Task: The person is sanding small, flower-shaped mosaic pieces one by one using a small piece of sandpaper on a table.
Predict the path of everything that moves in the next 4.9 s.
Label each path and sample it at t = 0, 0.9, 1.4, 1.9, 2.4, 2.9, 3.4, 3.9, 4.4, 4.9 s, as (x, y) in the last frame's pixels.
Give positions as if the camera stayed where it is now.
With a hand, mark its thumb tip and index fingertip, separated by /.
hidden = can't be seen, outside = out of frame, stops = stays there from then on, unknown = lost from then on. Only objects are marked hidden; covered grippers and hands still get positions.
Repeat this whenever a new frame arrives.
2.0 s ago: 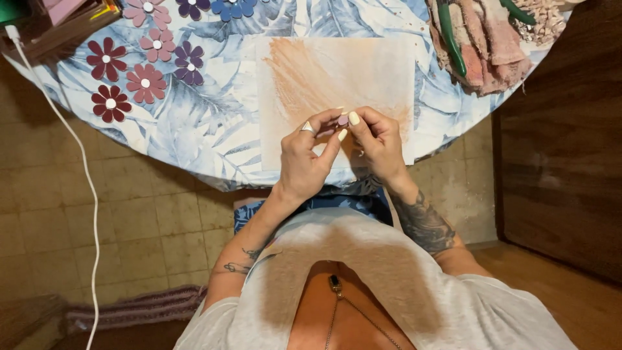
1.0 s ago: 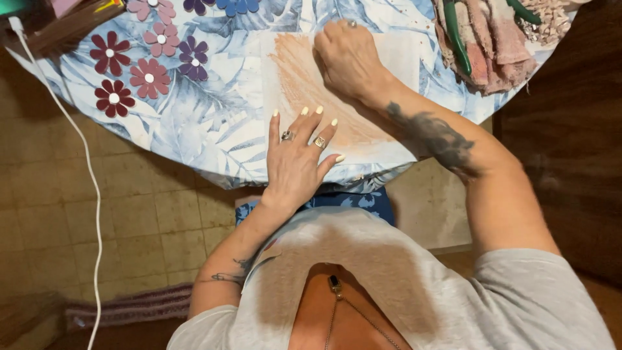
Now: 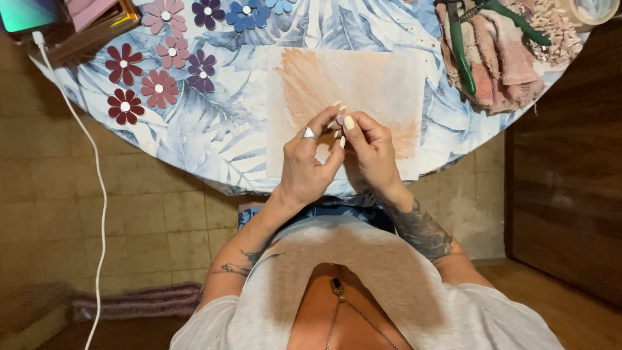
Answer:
small mauve petal tile: (341, 120) (331, 131) hidden hidden hidden (342, 125) (339, 125) stops
left hand: (338, 140)/(336, 106) (337, 140)/(338, 121) (348, 177)/(341, 141) (345, 182)/(340, 142) (351, 186)/(341, 141) (341, 150)/(332, 113) (345, 154)/(333, 113) (339, 174)/(333, 141) (345, 172)/(331, 138) (322, 132)/(337, 113)
right hand: (344, 115)/(331, 122) (332, 131)/(322, 138) (334, 88)/(348, 103) (325, 75)/(326, 87) (428, 102)/(437, 105) (345, 122)/(333, 131) (342, 124)/(340, 134) (318, 73)/(327, 85) (424, 122)/(426, 126) (340, 132)/(326, 136)

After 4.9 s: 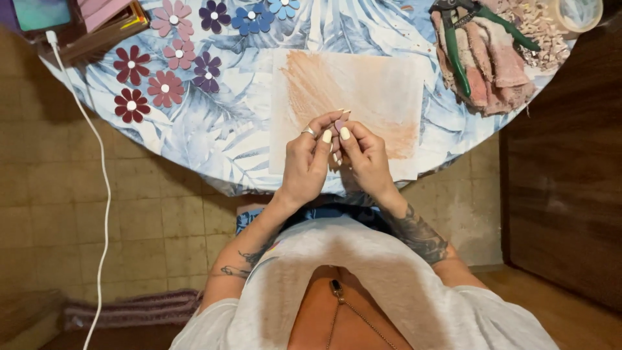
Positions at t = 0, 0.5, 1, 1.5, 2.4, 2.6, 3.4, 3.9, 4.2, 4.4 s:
small mauve petal tile: (339, 125) (335, 131) (332, 134) (332, 136) (332, 121) (334, 127) (340, 146) (344, 133) (341, 136) (338, 133)
left hand: (326, 128)/(341, 110) (324, 114)/(339, 125) (316, 118)/(333, 130) (318, 122)/(335, 130) (321, 135)/(317, 128) (327, 146)/(324, 129) (309, 150)/(307, 129) (339, 151)/(334, 145) stops
right hand: (342, 130)/(329, 134) (337, 136)/(326, 140) (341, 150)/(324, 142) (344, 149)/(325, 142) (344, 123)/(327, 122) (349, 116)/(332, 111) (339, 151)/(339, 141) (345, 138)/(347, 129) (342, 138)/(344, 131) (338, 136)/(339, 130)

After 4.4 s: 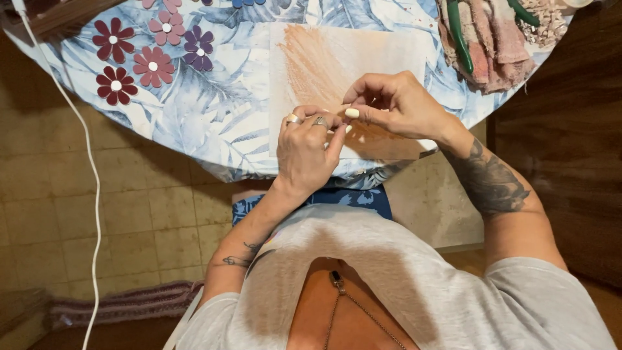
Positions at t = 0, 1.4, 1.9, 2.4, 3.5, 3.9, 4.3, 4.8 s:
small mauve petal tile: (345, 110) hidden hidden (350, 89) (349, 86) (346, 88) (346, 98) (348, 108)
left hand: (342, 127)/(339, 127) (345, 154)/(335, 123) (346, 136)/(338, 105) (342, 103)/(346, 86) (342, 97)/(345, 86) (342, 103)/(342, 97) (338, 113)/(344, 92) (341, 114)/(349, 98)
right hand: (346, 113)/(347, 107) (289, 68)/(301, 70) (375, 90)/(374, 99) (355, 83)/(345, 106) (357, 84)/(347, 101) (344, 91)/(348, 107) (342, 102)/(348, 115) (351, 110)/(356, 121)

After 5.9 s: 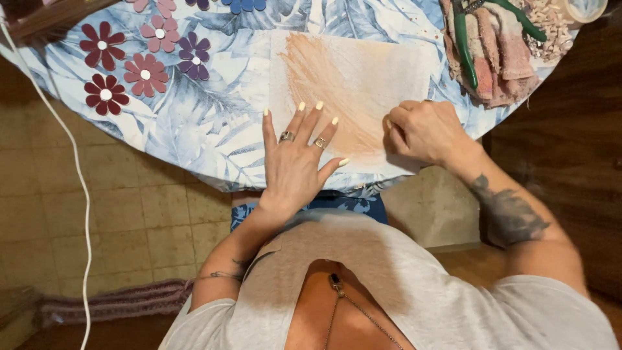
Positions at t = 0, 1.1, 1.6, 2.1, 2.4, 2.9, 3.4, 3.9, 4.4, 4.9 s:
small mauve petal tile: hidden (341, 109) (335, 120) (331, 126) (301, 109) (177, 1) outside outside outside outside
left hand: (344, 154)/(335, 124) (331, 133)/(332, 96) (324, 132)/(337, 104) (325, 137)/(335, 111) (294, 136)/(290, 102) (194, 92)/(191, 71) (130, 26)/(123, 12) (131, 19)/(131, 14) (130, 15)/(135, 19) outside/(122, 11)
right hand: (390, 128)/(397, 128) (347, 109)/(336, 124) (342, 117)/(331, 135) (337, 123)/(327, 138) (296, 118)/(289, 111) outside outside outside (156, 3)/outside outside

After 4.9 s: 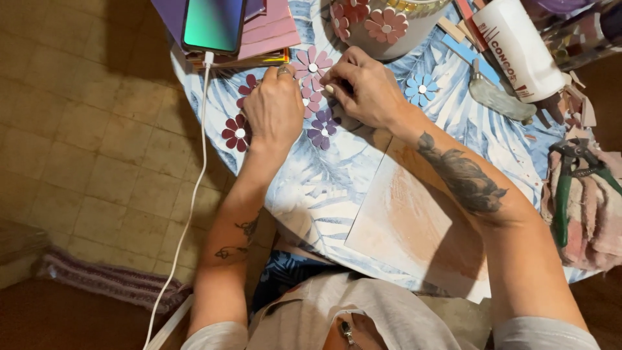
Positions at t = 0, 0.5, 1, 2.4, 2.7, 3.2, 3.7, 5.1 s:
small mauve petal tile: (300, 73) (301, 75) (390, 150) hidden hidden hidden hidden hidden
left hand: (293, 73)/(289, 82) (289, 80)/(292, 75) (397, 163)/(396, 159) (428, 301)/(441, 259) (426, 300)/(441, 259) (421, 301)/(437, 257) (428, 310)/(439, 256) (428, 316)/(443, 256)
right hand: (328, 85)/(325, 80) (342, 96)/(342, 89) (399, 147)/(397, 153) (470, 268)/(476, 269) (456, 239)/(462, 244) (473, 274)/(476, 275) (425, 212)/(434, 209) (472, 272)/(479, 271)

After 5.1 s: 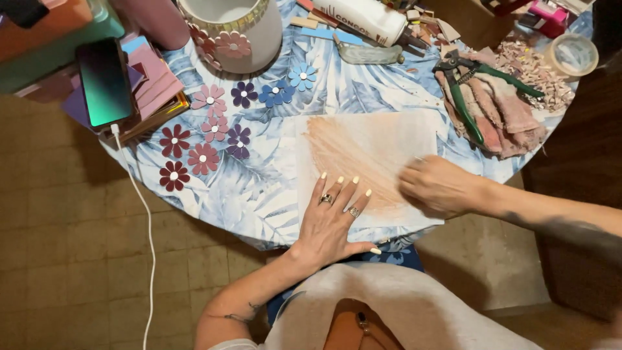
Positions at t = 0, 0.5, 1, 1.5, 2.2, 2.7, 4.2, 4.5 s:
small mauve petal tile: hidden (396, 153) (385, 159) (405, 183) hidden hidden hidden (387, 167)
left hand: (379, 251)/(369, 195) (372, 177)/(371, 151) (380, 166)/(378, 162) (383, 212)/(376, 182) (382, 231)/(373, 190) (382, 237)/(371, 192) (387, 237)/(374, 191) (383, 197)/(373, 165)
right hand: (404, 198)/(412, 195) (403, 152)/(402, 165) (391, 150)/(392, 162) (406, 188)/(415, 188) (393, 174)/(400, 175) (330, 131)/(337, 128) (440, 188)/(437, 187) (390, 165)/(388, 178)

